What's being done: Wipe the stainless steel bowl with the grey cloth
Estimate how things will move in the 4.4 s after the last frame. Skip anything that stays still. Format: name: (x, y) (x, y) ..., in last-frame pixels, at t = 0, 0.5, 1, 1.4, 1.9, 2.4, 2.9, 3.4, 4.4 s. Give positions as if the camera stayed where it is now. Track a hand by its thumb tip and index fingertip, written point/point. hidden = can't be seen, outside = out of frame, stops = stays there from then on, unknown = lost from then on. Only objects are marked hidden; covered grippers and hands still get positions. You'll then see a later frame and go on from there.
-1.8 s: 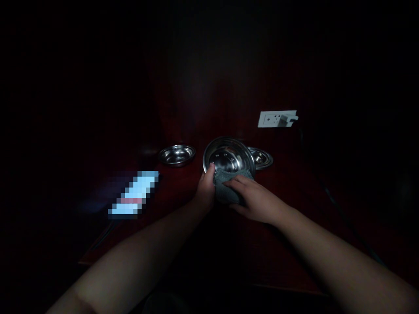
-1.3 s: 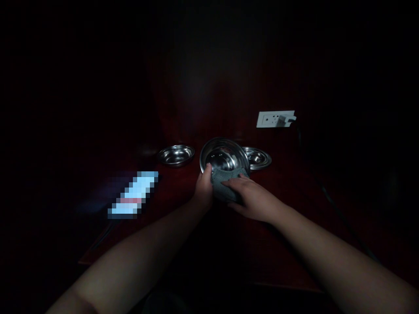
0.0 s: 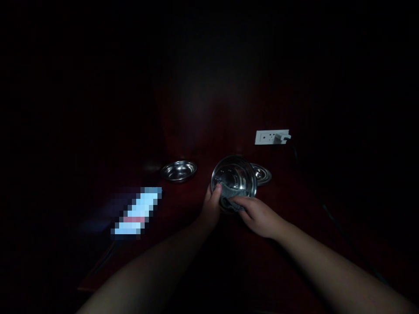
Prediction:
large stainless steel bowl: (234, 181) (237, 183) (241, 188) (243, 189) (243, 187) (241, 187) (240, 187) (243, 188) (243, 189)
grey cloth: (230, 198) (232, 199) (236, 188) (238, 187) (235, 198) (233, 205) stops
left hand: (219, 183)/(223, 180) (222, 184)/(227, 182) (227, 186)/(230, 180) (228, 187)/(231, 181) (226, 187)/(232, 182) (223, 185)/(232, 185) (223, 185)/(229, 183) (226, 187)/(232, 186) (227, 187)/(232, 184)
right hand: (241, 212)/(225, 203) (241, 216)/(223, 201) (247, 204)/(239, 198) (248, 203)/(236, 183) (247, 212)/(225, 190) (237, 214)/(223, 208) (240, 215)/(227, 211) (239, 216)/(233, 214) (233, 218)/(228, 211)

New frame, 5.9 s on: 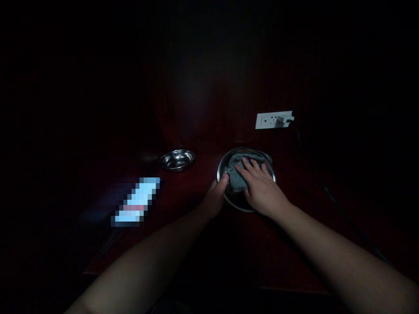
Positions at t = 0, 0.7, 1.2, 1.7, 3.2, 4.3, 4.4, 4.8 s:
large stainless steel bowl: (245, 178) (238, 174) (231, 165) (235, 168) (233, 169) (237, 169) (239, 171) (243, 175)
grey cloth: (242, 173) (246, 175) (234, 184) (231, 194) (230, 181) (233, 189) stops
left hand: (227, 173)/(235, 169) (225, 173)/(228, 169) (218, 171)/(221, 166) (219, 171)/(225, 167) (220, 172)/(221, 166) (222, 174)/(224, 169) (223, 174)/(225, 170) (224, 176)/(228, 172)
right hand: (248, 189)/(237, 166) (247, 188)/(244, 181) (243, 198)/(229, 188) (241, 202)/(222, 186) (235, 196)/(226, 187) (232, 205)/(227, 195) (233, 201)/(230, 198) (234, 200)/(228, 196)

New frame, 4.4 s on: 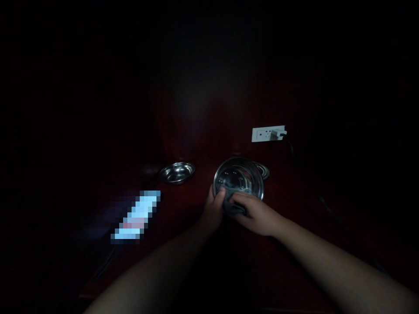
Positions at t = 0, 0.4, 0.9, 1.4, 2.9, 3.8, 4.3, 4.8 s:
grey cloth: (234, 202) (235, 202) (237, 204) (235, 204) (242, 193) (233, 198) (232, 202) (232, 206)
left hand: (222, 187)/(225, 182) (224, 189)/(228, 184) (225, 189)/(229, 186) (220, 185)/(226, 183) (217, 184)/(220, 179) stops
right hand: (234, 214)/(230, 211) (234, 213)/(228, 208) (232, 212)/(229, 211) (230, 215)/(227, 209) (247, 179)/(246, 182) (242, 210)/(227, 197) (245, 211)/(224, 203) (241, 217)/(222, 203)

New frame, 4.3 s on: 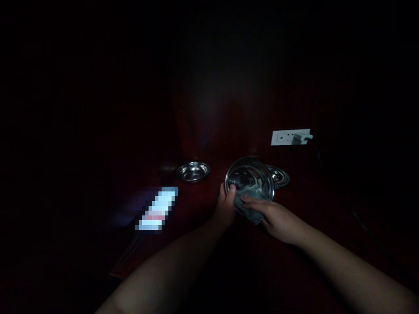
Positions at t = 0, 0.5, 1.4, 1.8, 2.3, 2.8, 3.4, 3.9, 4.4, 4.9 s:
large stainless steel bowl: (250, 184) (251, 184) (251, 185) (251, 185) (252, 185) (252, 185) (252, 185) (255, 190) (266, 196) (255, 186)
grey cloth: (249, 206) (249, 210) (249, 209) (249, 209) (250, 210) (250, 210) (250, 210) (262, 186) (258, 194) (250, 210)
left hand: (232, 184)/(234, 180) (233, 185)/(235, 180) (233, 185)/(235, 180) (235, 185)/(236, 181) (235, 185)/(236, 181) (235, 185)/(236, 181) (234, 185)/(235, 181) (239, 186)/(241, 180) (244, 191)/(250, 183) (235, 187)/(238, 182)
right hand: (262, 216)/(240, 206) (257, 221)/(239, 206) (256, 222)/(240, 209) (257, 222)/(240, 209) (257, 222)/(240, 209) (257, 223)/(241, 209) (257, 222)/(241, 209) (262, 200)/(253, 186) (262, 211)/(243, 191) (254, 217)/(237, 205)

